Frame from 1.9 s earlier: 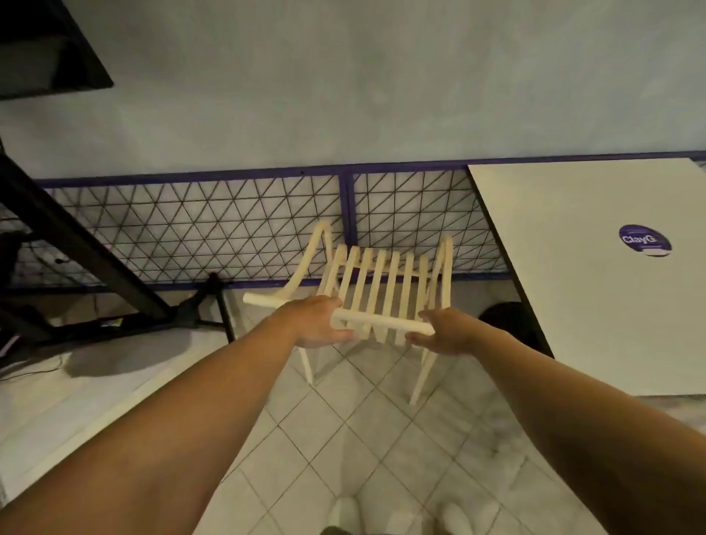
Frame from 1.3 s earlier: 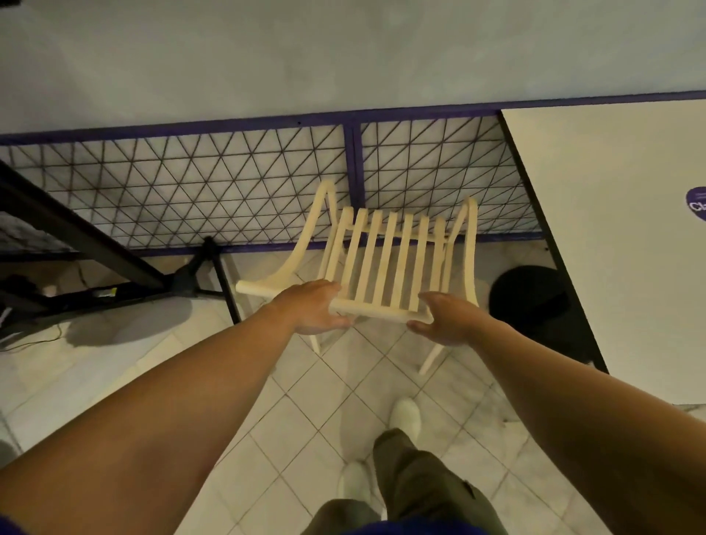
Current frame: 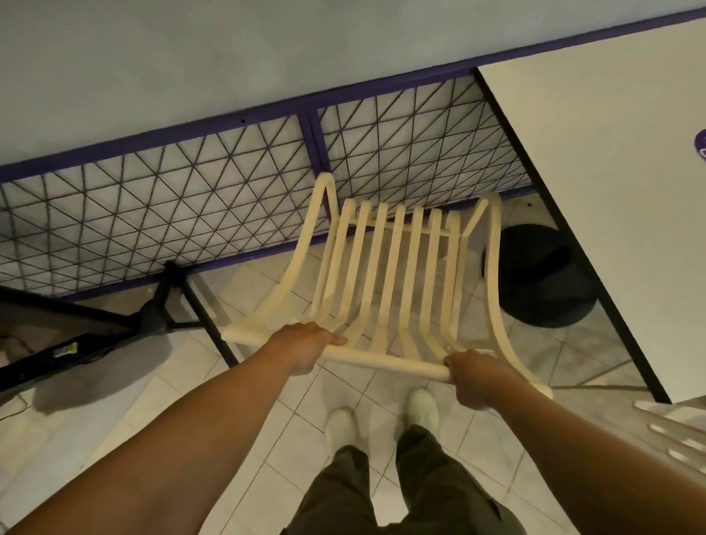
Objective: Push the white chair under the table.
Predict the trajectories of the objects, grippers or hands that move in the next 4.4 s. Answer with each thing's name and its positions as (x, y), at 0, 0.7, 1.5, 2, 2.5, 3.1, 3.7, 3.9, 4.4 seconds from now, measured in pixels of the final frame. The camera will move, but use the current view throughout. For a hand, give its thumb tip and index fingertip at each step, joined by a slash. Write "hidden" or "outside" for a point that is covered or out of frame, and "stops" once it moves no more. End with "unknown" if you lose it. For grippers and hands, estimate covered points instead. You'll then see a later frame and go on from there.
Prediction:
white slatted armchair: (388, 298) (394, 295) (408, 292) (395, 278) (372, 273) (393, 291) (398, 287) (392, 275) (382, 254)
left hand: (303, 352)/(347, 333) (311, 329)/(346, 318) (299, 321)/(349, 316) (298, 327)/(349, 318) (278, 298)/(329, 302) (291, 273)/(336, 290) (284, 264)/(337, 286) (286, 271)/(336, 289) (281, 264)/(331, 283)
right hand: (455, 386)/(444, 371) (437, 396)/(435, 379) (445, 401)/(433, 379) (446, 400)/(432, 362) (409, 397)/(401, 358) (378, 404)/(382, 378) (386, 409)/(397, 361) (370, 396)/(390, 362) (376, 393)/(385, 353)

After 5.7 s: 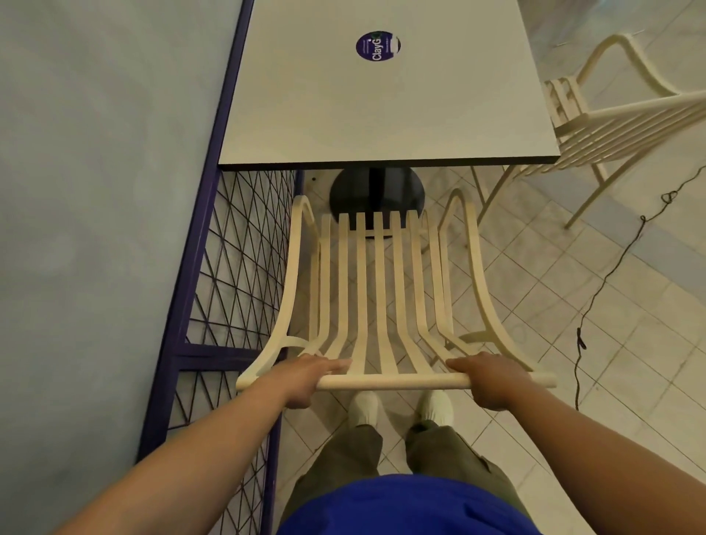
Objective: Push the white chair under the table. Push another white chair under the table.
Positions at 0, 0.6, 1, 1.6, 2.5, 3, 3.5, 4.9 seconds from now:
white slatted armchair: (381, 309) (381, 311) (374, 303) (368, 292) (394, 286) stops
white slatted armchair: (601, 130) (601, 130) (601, 130) (601, 130) (601, 130) (601, 130) (601, 130) (608, 114)
left hand: (306, 392)/(353, 355) (296, 391)/(340, 361) (283, 378)/(328, 349) (293, 379)/(316, 335) (538, 339)/(513, 316) (634, 275)/(598, 260) (669, 130)/(655, 129) (641, 119)/(644, 109)
right hand: (470, 383)/(444, 356) (484, 390)/(448, 358) (467, 373)/(435, 344) (441, 368)/(425, 335) (601, 319)/(586, 297) (669, 259)/(648, 246) (671, 148)/(648, 146) outside/(699, 105)

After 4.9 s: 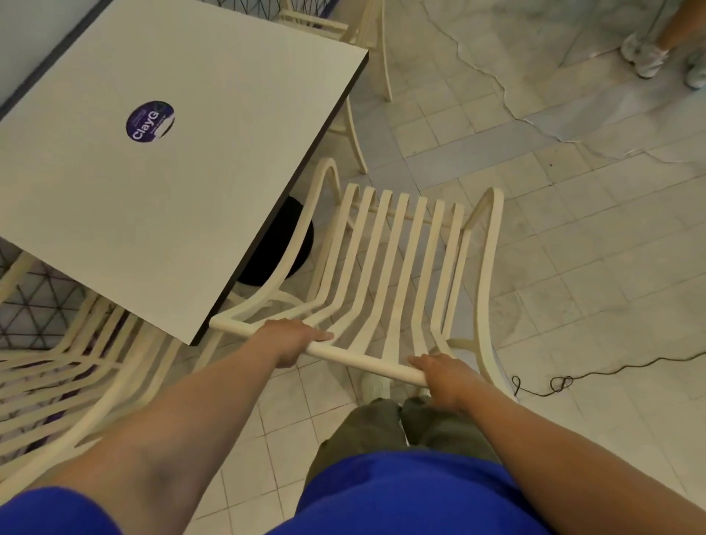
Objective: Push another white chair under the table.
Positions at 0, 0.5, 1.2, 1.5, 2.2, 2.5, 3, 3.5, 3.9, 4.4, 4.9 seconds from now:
white slatted armchair: (386, 292) (397, 286) (415, 260) (411, 258) (408, 260) (418, 252) (418, 246) (413, 252) (407, 255) (412, 250) (408, 249)
left hand: (290, 346)/(334, 329) (334, 352)/(369, 327) (424, 349)/(438, 310) (436, 349)/(443, 305) (427, 357)/(442, 306) (449, 344)/(454, 297) (476, 330)/(469, 282) (485, 340)/(463, 293) (472, 342)/(457, 301) (469, 344)/(454, 302) (478, 338)/(459, 295)
right hand: (426, 394)/(407, 354) (482, 370)/(450, 338) (548, 278)/(505, 272) (548, 263)/(504, 263) (540, 272)/(491, 268) (548, 253)/(499, 255) (546, 219)/(503, 231) (547, 220)/(504, 222) (551, 209)/(512, 217) (552, 204)/(510, 215) (540, 186)/(501, 201)

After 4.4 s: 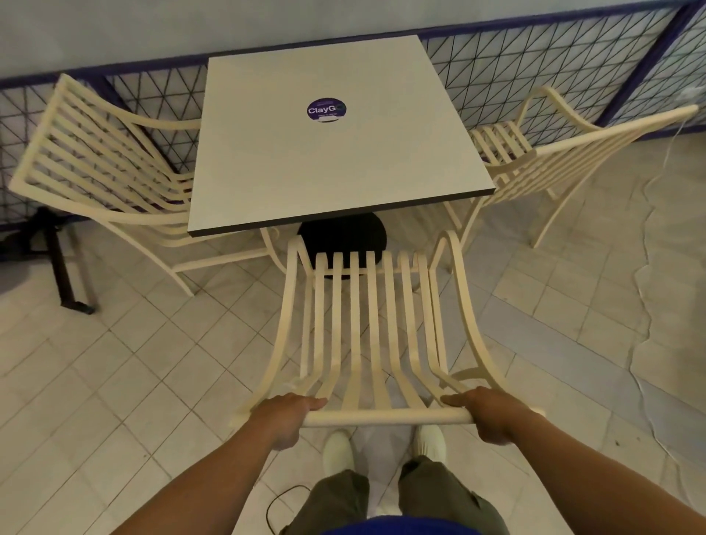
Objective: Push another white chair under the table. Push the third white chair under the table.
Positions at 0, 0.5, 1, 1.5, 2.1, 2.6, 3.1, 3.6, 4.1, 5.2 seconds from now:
white slatted armchair: (373, 340) (371, 336) (372, 328) (373, 324) (368, 317) (369, 317) (365, 309) (362, 305) (363, 307) (363, 298)
left hand: (292, 426)/(325, 392) (302, 432)/(335, 393) (319, 421)/(341, 383) (304, 401)/(332, 370) (304, 386)/(331, 358) (301, 385)/(334, 361) (295, 382)/(326, 353) (290, 375)/(320, 349) (289, 375)/(319, 348) (353, 378)/(354, 343)
right hand: (478, 426)/(441, 394) (487, 403)/(448, 377) (482, 389)/(449, 364) (471, 380)/(443, 358) (467, 364)/(438, 346) (465, 363)/(435, 349) (460, 354)/(429, 338) (455, 351)/(425, 333) (455, 350)/(426, 333) (448, 360)/(442, 328)

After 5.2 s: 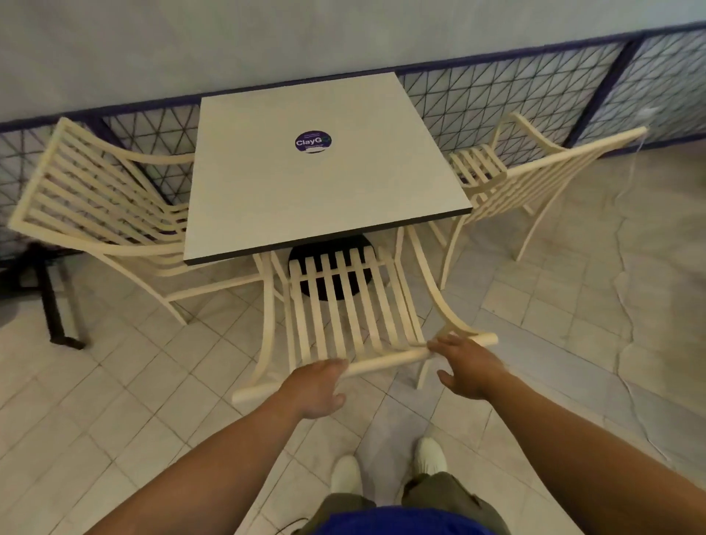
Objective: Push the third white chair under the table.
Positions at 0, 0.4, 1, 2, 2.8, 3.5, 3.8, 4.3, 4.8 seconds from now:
left hand: (348, 392)/(347, 358) (414, 425)/(418, 402) (529, 456)/(522, 440) (612, 268)/(599, 263) (590, 157)/(567, 149) (532, 181)/(535, 168) (529, 183)/(536, 167) (541, 182)/(542, 165) (564, 175)/(557, 156)
right hand: (437, 370)/(429, 340) (474, 426)/(481, 401) (597, 473)/(593, 447) (664, 269)/(648, 258) (629, 139)/(609, 129) (603, 155)/(575, 157) (601, 158)/(572, 158) (600, 151)/(571, 151) (602, 127)/(574, 136)

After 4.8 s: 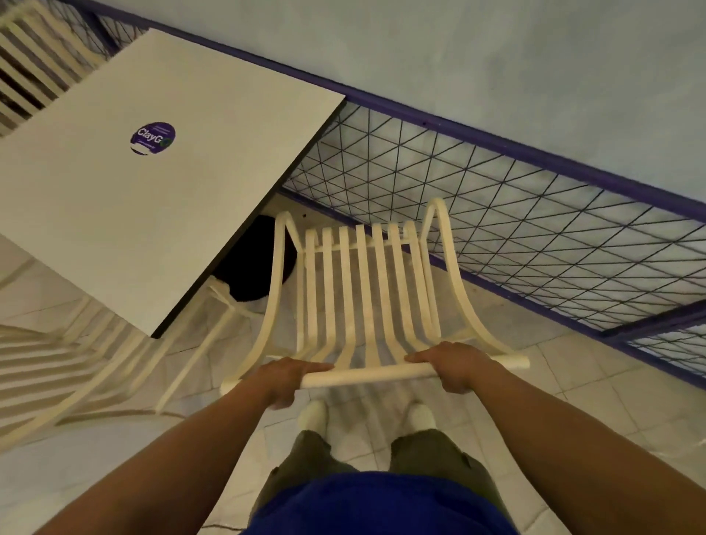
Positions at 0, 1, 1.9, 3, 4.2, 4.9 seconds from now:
white slatted armchair: (366, 309) (360, 309) (373, 304) (372, 291) (372, 269) (365, 258)
left hand: (293, 395)/(332, 361) (358, 404)/(363, 361) (378, 396)/(389, 351) (426, 365)/(417, 328) (438, 313)/(430, 279) (427, 301)/(417, 266)
right hand: (448, 379)/(405, 353) (470, 352)/(444, 328) (492, 323)/(452, 319) (505, 273)/(469, 274) (496, 209)/(461, 221) (480, 193)/(448, 209)

